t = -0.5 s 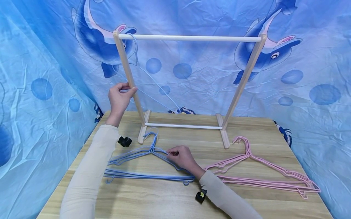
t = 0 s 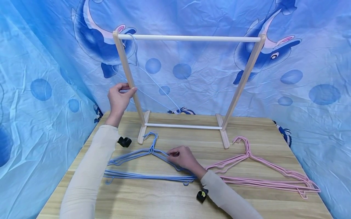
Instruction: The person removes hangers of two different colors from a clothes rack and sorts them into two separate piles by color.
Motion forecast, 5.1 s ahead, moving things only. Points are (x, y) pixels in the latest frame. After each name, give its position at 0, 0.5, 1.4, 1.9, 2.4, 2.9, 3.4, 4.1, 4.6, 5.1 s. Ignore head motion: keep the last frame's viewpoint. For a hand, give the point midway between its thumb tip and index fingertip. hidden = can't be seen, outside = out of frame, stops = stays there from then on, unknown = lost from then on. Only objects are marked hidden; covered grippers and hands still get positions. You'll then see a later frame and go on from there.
light blue wire hanger: (142, 80) (142, 80) (142, 80) (142, 80) (142, 80) (140, 78) (143, 70) (160, 77) (168, 91) (174, 101)
right hand: (164, 157) (166, 148) (161, 94) (155, 85) (152, 86) (154, 83) (161, 77) (180, 84) (187, 97) (195, 105)

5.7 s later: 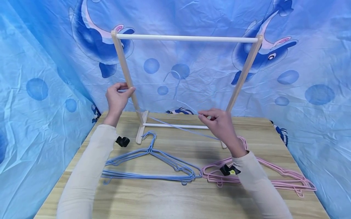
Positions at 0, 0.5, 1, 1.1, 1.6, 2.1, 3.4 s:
light blue wire hanger: (175, 113) (166, 126) (158, 137) (156, 138) (148, 150) (145, 154) (150, 160)
right hand: (195, 114) (187, 126) (178, 136) (176, 138) (167, 148) (163, 153) (165, 157)

